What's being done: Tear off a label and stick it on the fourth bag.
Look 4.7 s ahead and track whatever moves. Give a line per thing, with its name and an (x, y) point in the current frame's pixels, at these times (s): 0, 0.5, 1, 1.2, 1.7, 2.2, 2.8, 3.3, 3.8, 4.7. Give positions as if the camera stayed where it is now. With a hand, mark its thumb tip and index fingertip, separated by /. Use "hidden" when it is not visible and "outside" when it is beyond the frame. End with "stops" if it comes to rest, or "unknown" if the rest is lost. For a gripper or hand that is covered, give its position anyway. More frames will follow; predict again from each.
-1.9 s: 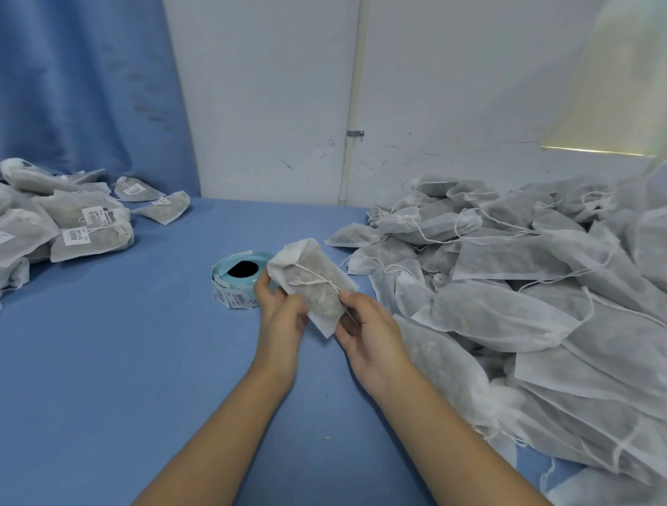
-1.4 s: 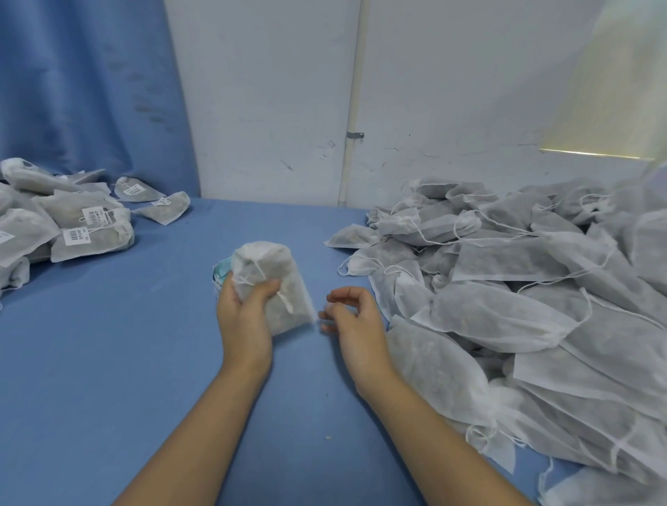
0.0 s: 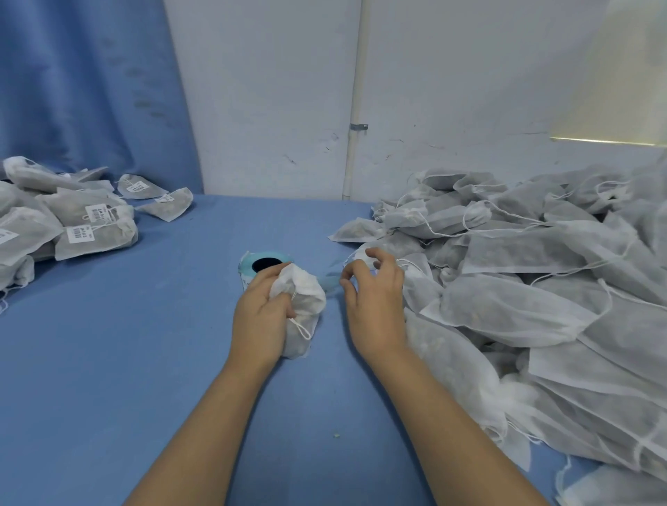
white drawstring bag: (299, 308) (298, 309) (288, 310) (289, 311) (289, 311) (281, 311) (298, 312) (298, 317) stops
blue roll of labels: (263, 268) (274, 266) (275, 263) (274, 263) (276, 264) (276, 263) (275, 266) stops
white barcode label: hidden hidden hidden hidden hidden (323, 278) (329, 279) (335, 278) (333, 282) (330, 292)
left hand: (285, 298)/(300, 266) (293, 304)/(300, 290) (283, 308)/(297, 285) (283, 307)/(296, 284) (280, 314)/(297, 285) (273, 309)/(292, 280) (292, 315)/(308, 291) (293, 320)/(316, 299) (288, 321)/(306, 307) (288, 319)/(304, 301)
right hand: (349, 277)/(347, 275) (358, 272)/(354, 266) (311, 299)/(309, 276) (317, 293)/(318, 279) (314, 297)/(317, 288) (330, 285)/(331, 272) (323, 286)/(329, 283) (333, 282)/(337, 283) (331, 290)/(332, 277) (327, 291)/(327, 290)

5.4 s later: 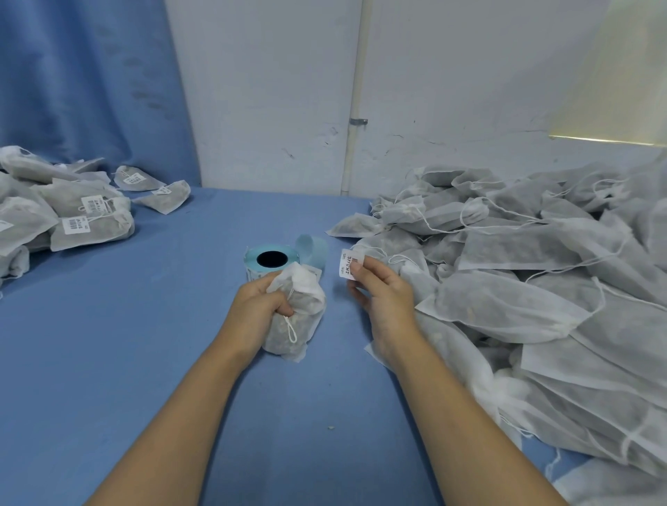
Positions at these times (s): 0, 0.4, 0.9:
white drawstring bag: (296, 311) (290, 289) (282, 265)
white barcode label: (351, 264) (349, 266) (321, 277)
left hand: (289, 311)/(312, 287) (290, 287)/(293, 262) (293, 261)/(277, 236)
right hand: (349, 266)/(349, 258) (348, 266)/(356, 260) (311, 276)/(320, 270)

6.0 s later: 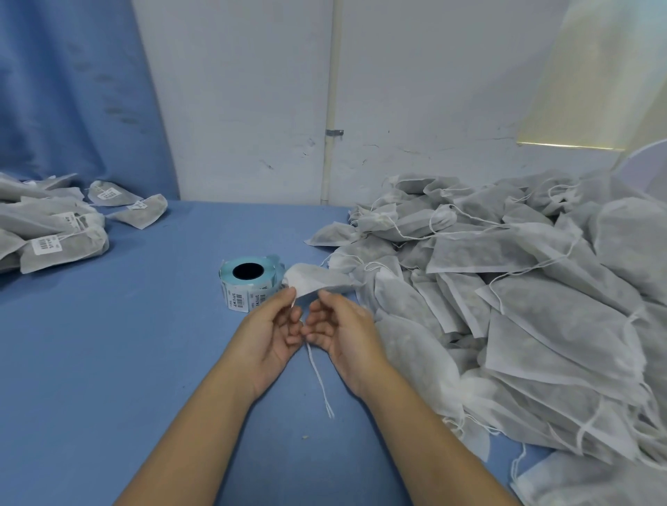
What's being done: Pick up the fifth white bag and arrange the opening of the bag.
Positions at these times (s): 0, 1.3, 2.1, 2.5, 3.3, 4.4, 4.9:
white drawstring bag: (318, 282) (332, 278) (325, 271) (318, 277) (331, 296) (322, 288) (320, 286)
left hand: (298, 291)/(296, 296) (310, 309)/(317, 315) (321, 304)/(333, 300) (324, 308)/(326, 309) (295, 289)/(302, 292) (291, 288)/(299, 292) (301, 294)/(309, 297)
right hand: (317, 292)/(306, 308) (324, 296)/(322, 301) (334, 305)/(328, 283) (337, 304)/(330, 280) (315, 300)/(312, 295) (307, 305)/(308, 303) (318, 301)/(321, 304)

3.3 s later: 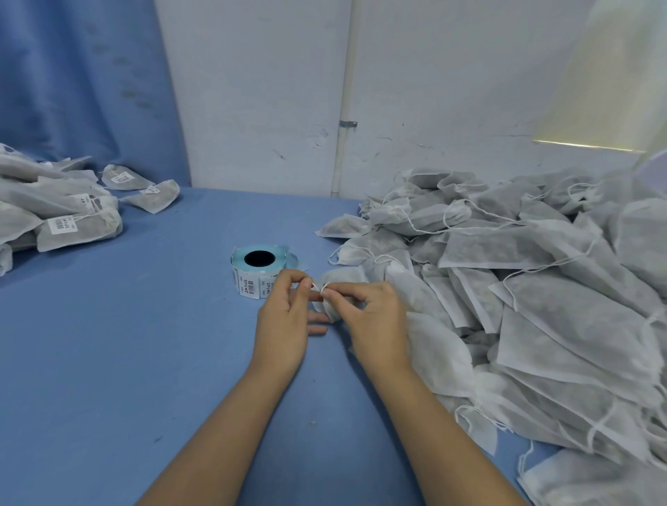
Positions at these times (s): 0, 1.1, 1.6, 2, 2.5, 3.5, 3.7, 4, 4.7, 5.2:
white drawstring bag: (342, 286) (334, 277) (332, 275) (331, 273) (328, 270) (331, 277) (330, 279) (327, 277) (332, 283) (304, 271)
left hand: (307, 277)/(314, 281) (303, 277)/(311, 280) (312, 282)/(321, 286) (328, 283)/(335, 289) (338, 290)/(341, 278) (325, 290)/(330, 283) (320, 288)/(325, 282) (326, 288)/(329, 284) (310, 318)/(320, 302) (280, 262)/(284, 260)
right hand: (326, 289)/(323, 284) (318, 294)/(320, 292) (329, 290)/(332, 294) (342, 282)/(344, 287) (344, 279)/(343, 283) (325, 292)/(326, 294) (336, 285)/(341, 289) (344, 280)/(345, 285) (348, 280)/(352, 283) (339, 287)/(357, 283)

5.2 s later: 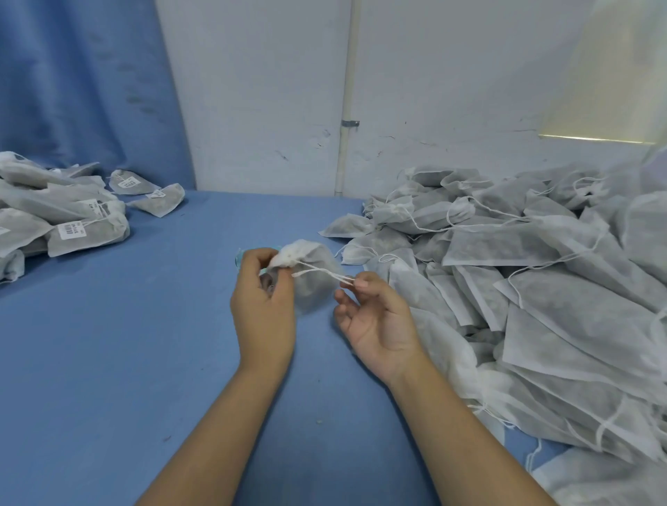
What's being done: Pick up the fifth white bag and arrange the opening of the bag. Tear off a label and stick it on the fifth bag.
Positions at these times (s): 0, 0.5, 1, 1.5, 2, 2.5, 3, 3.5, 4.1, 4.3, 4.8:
white drawstring bag: (307, 271) (313, 275) (304, 278) (272, 311) (291, 324) (307, 333) (308, 337) (308, 335) (307, 336) (307, 336) (302, 330)
blue roll of labels: (240, 259) (240, 259) (240, 259) (240, 259) (240, 259) (263, 270) (269, 272) stops
left hand: (284, 262)/(287, 261) (280, 260)/(285, 246) (301, 271)/(287, 262) (253, 305)/(257, 300) (279, 288)/(295, 298) (295, 313)/(321, 294) (299, 329)/(332, 297) (298, 325)/(329, 297) (302, 315)/(331, 303) (302, 318)/(331, 305) (290, 315)/(313, 300)
right hand: (342, 287)/(361, 283) (330, 289)/(343, 290) (321, 292)/(333, 294) (331, 293)/(325, 296) (310, 310)/(308, 294) (339, 299)/(329, 281) (329, 300)/(321, 288) (333, 296)/(326, 290) (331, 298)/(322, 273) (333, 299)/(324, 289) (349, 286)/(357, 264)

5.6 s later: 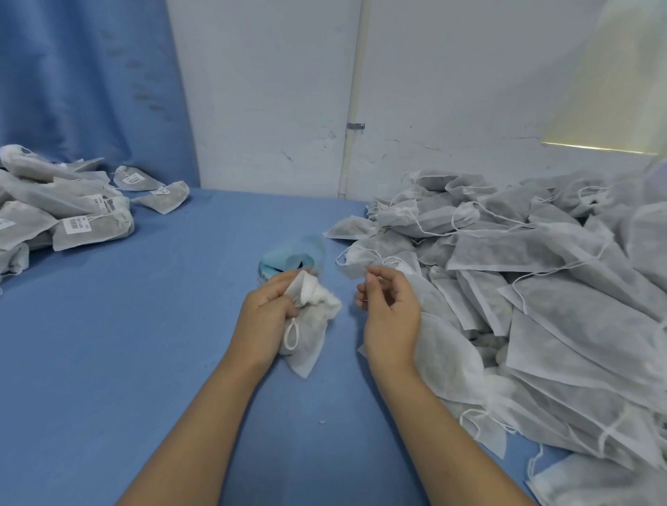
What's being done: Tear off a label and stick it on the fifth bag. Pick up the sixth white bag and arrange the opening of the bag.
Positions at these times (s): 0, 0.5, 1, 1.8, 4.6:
white drawstring bag: (308, 321) (323, 294) (322, 299) (342, 283) (32, 270)
white drawstring bag: (450, 356) (450, 356) (450, 356) (450, 356) (380, 284)
white barcode label: (367, 273) (350, 291) (335, 325) (345, 304) hidden
left hand: (292, 312)/(318, 280) (322, 290)/(318, 263) (323, 292)/(323, 279) (337, 300)/(344, 295) (347, 297)/(358, 289)
right hand: (369, 277)/(365, 271) (361, 288)/(372, 262) (340, 313)/(354, 276) (352, 282)/(346, 290) unknown

